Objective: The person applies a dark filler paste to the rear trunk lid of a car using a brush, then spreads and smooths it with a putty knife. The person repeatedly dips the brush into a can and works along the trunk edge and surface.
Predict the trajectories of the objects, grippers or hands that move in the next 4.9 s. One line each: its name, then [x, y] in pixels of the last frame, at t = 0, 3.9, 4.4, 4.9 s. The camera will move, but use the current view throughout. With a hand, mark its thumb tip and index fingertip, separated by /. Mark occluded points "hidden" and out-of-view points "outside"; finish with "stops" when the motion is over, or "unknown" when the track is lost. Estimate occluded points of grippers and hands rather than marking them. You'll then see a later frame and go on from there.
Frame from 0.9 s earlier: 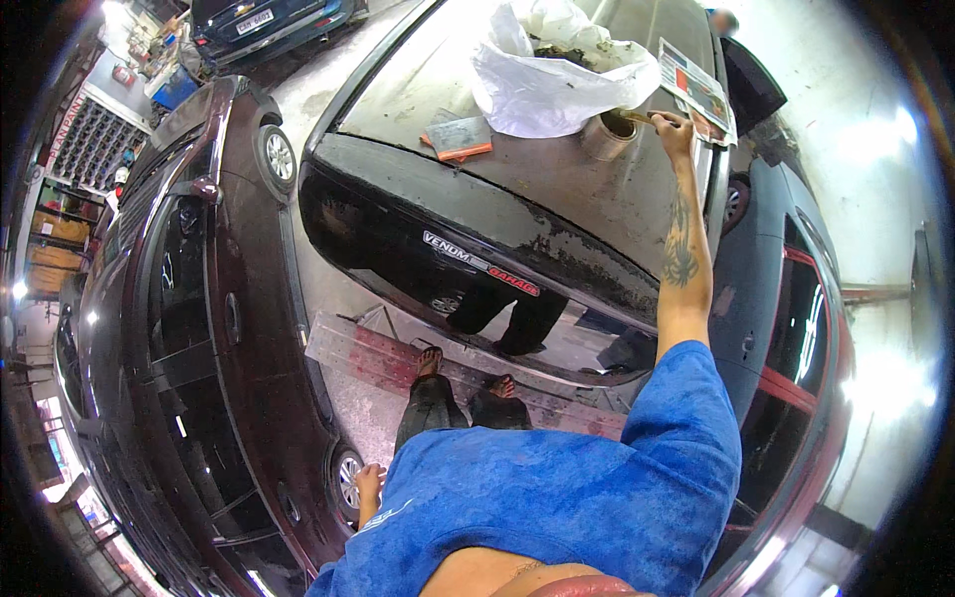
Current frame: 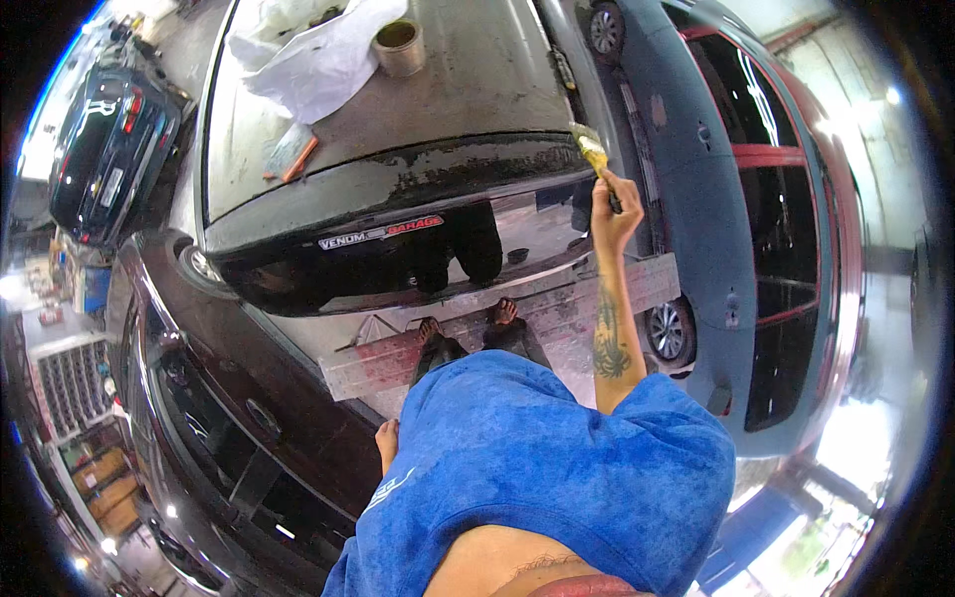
yellow-handled paintbrush: [595, 158] [563, 162] [518, 180] [490, 191]
right hand: [604, 180]/[604, 170] [538, 176]/[548, 158] [515, 211]/[515, 187] [483, 211]/[483, 198]

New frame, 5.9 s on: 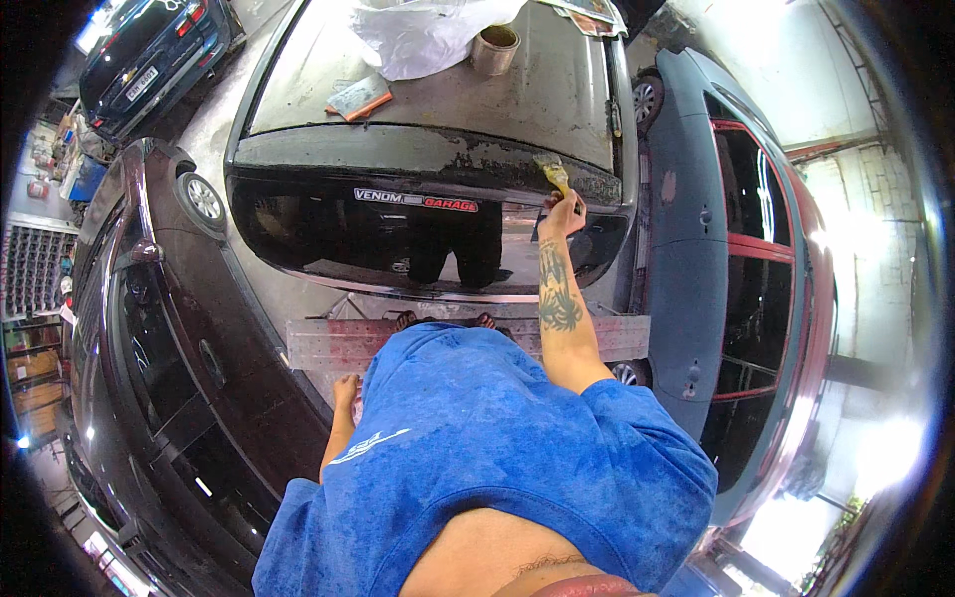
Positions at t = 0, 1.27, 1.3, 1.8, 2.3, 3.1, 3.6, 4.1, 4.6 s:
yellow-handled paintbrush: [560, 181] [566, 171] [569, 170] [562, 48] [517, 41] [544, 54] [590, 154] [545, 170] [531, 171]
left hand: [356, 371]/[358, 372] [337, 287]/[335, 283] [339, 278]/[336, 273] [346, 344]/[346, 349] [374, 434]/[376, 435] [352, 396]/[356, 398] [350, 391]/[352, 394] [331, 376]/[337, 381] [332, 386]/[338, 391]
right hand: [575, 188]/[574, 190] [587, 182]/[579, 185] [590, 182]/[583, 184] [577, 46]/[573, 51] [508, 33]/[531, 45] [577, 62]/[567, 67] [614, 163]/[602, 167] [552, 176]/[553, 177] [533, 174]/[539, 175]

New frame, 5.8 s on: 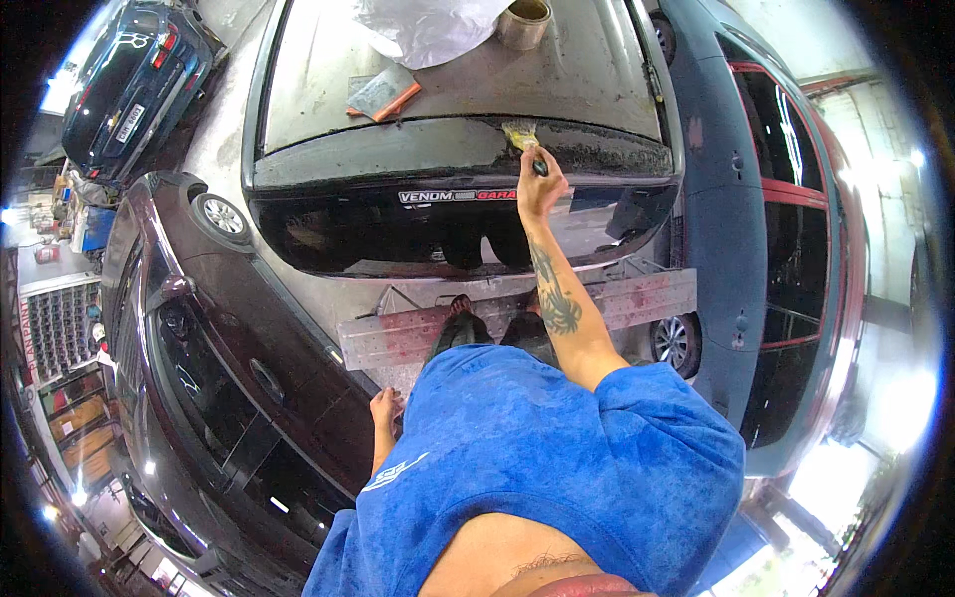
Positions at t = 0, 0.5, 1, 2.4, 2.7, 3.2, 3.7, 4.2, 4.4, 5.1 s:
yellow-handled paintbrush: [527, 145] [497, 137] [487, 144] [522, 157] [572, 89] [545, 8] [540, 1] [566, 4] [562, 11] [497, 111]
left hand: [390, 387]/[396, 389] [388, 389]/[395, 391] [392, 390]/[396, 391] [402, 376]/[408, 377] [407, 380]/[413, 382] [432, 417]/[439, 417] [444, 394]/[437, 391] [797, 401]/[849, 365] [802, 398]/[851, 366] [479, 427]/[470, 423]
right hand: [532, 146]/[540, 148] [497, 140]/[506, 139] [496, 144]/[505, 142] [534, 167]/[536, 161] [595, 94]/[592, 87] outside outside [605, 11]/[590, 12] [602, 25]/[589, 25] [506, 70]/[506, 83]

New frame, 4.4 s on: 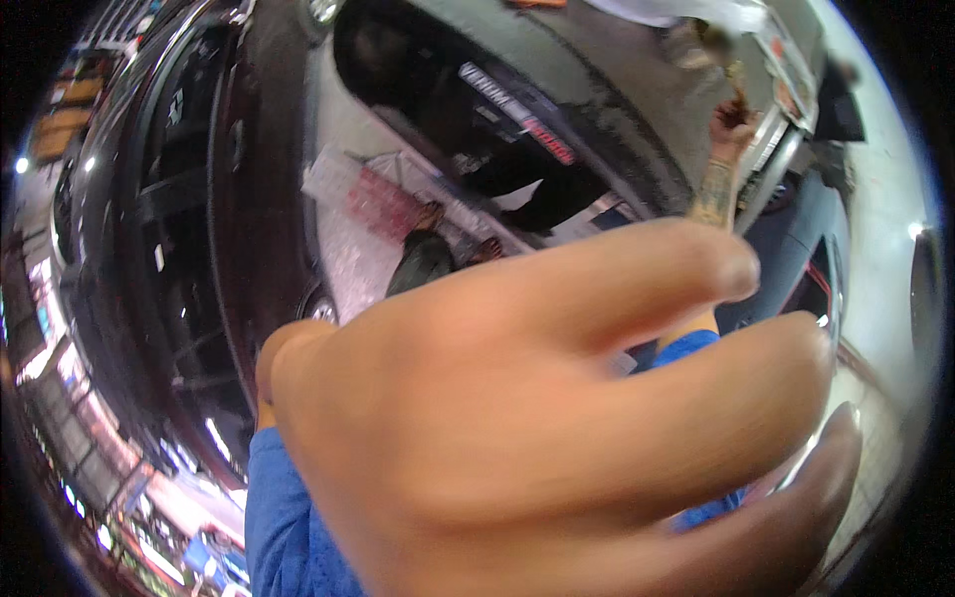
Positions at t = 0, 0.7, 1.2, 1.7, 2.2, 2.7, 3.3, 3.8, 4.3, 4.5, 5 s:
yellow-handled paintbrush: [734, 72] [608, 78] [599, 70] [586, 76] [582, 56] [558, 48] [545, 24] [521, 21] [515, 1] [504, 5] outside
left hand: [687, 552]/[765, 564] [357, 314]/[353, 304] [356, 331]/[355, 327] [349, 327]/[348, 323] [349, 327]/[349, 322] [351, 334]/[351, 330] [346, 328]/[347, 325] [342, 323]/[344, 320] [340, 321]/[342, 318] stops
right hand: [754, 112]/[745, 102] [647, 57]/[637, 67] [619, 43]/[613, 49] [608, 44]/[603, 50] [604, 23]/[597, 32] [578, 11]/[576, 23] outside/[559, 3] outside outside outside outside

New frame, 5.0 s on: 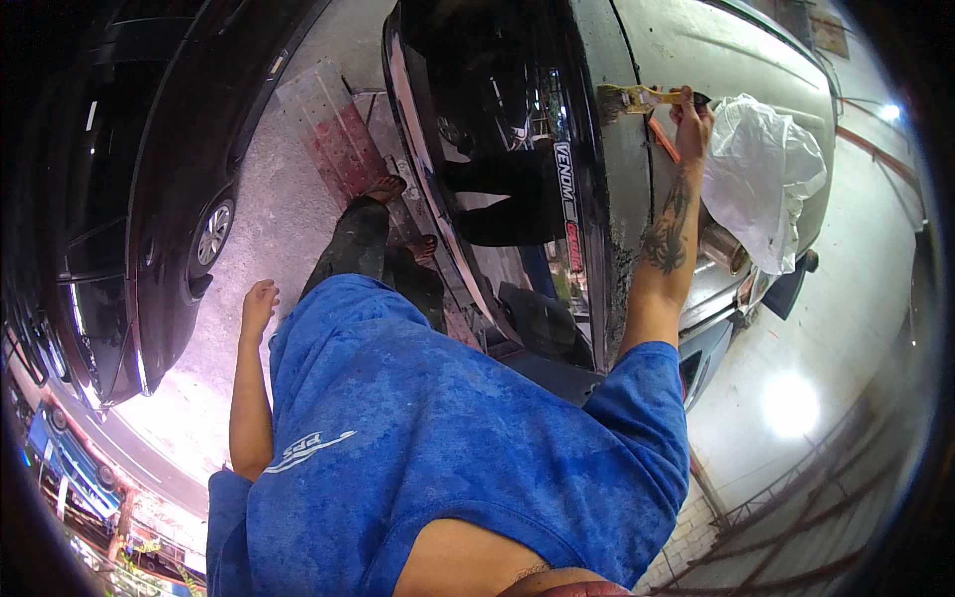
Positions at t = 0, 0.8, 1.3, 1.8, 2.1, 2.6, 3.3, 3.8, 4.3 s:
yellow-handled paintbrush: [645, 97] [642, 54] [632, 40] [689, 78] [686, 71] [645, 55] [632, 51] [629, 37] [652, 82]
left hand: [272, 288]/[273, 281] [268, 286]/[268, 280] [267, 283]/[267, 277] [282, 262]/[283, 258] [280, 259]/[282, 254] [276, 289]/[277, 284] [273, 285]/[275, 280] stops
right hand: [685, 84]/[673, 89] [677, 36]/[665, 43] [668, 27]/[657, 38] [728, 98]/[715, 91] [719, 94]/[710, 91] [690, 58]/[682, 58] [675, 41]/[668, 50] [671, 22]/[666, 34] [692, 75]/[685, 85]

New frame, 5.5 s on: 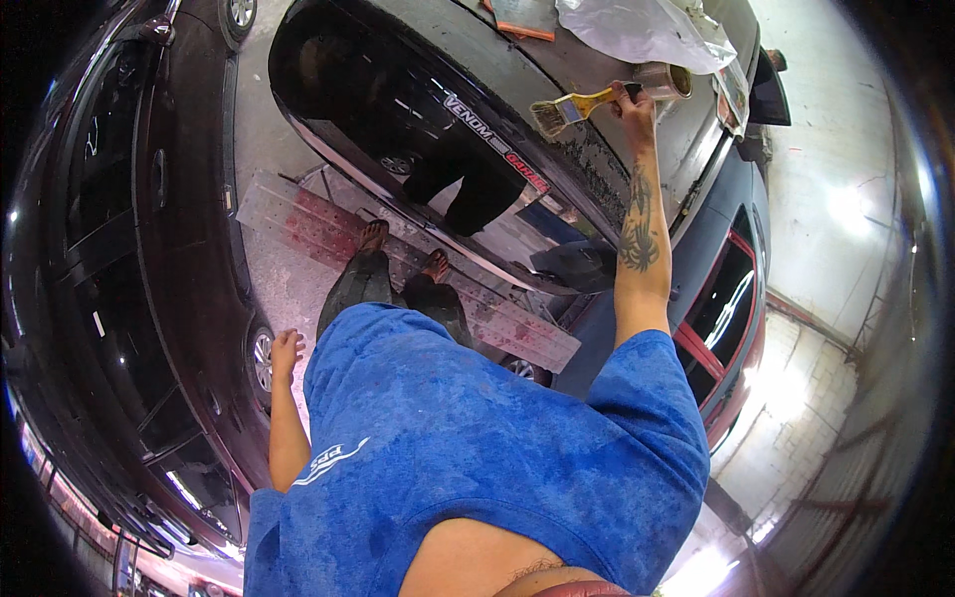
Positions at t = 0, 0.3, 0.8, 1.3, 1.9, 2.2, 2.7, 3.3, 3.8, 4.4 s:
yellow-handled paintbrush: [579, 106] [586, 113] [604, 145] [635, 182] [664, 232] [659, 232] [689, 278] [659, 264] [647, 242] [640, 228]
left hand: [294, 332]/[297, 329] [294, 338]/[296, 335] [297, 339]/[298, 336] [297, 328]/[298, 324] [301, 320]/[301, 317] [308, 318]/[308, 315] [317, 311]/[317, 309] [323, 304]/[321, 301] [330, 313]/[328, 311] [323, 307]/[323, 308]
right hand: [614, 82]/[613, 95] [612, 88]/[614, 102] [629, 121]/[629, 129] [662, 166]/[660, 171] [691, 221]/[685, 223] [680, 221]/[677, 223] [697, 286]/[702, 285] [648, 273]/[662, 269] [637, 254]/[648, 247] [634, 239]/[644, 231]

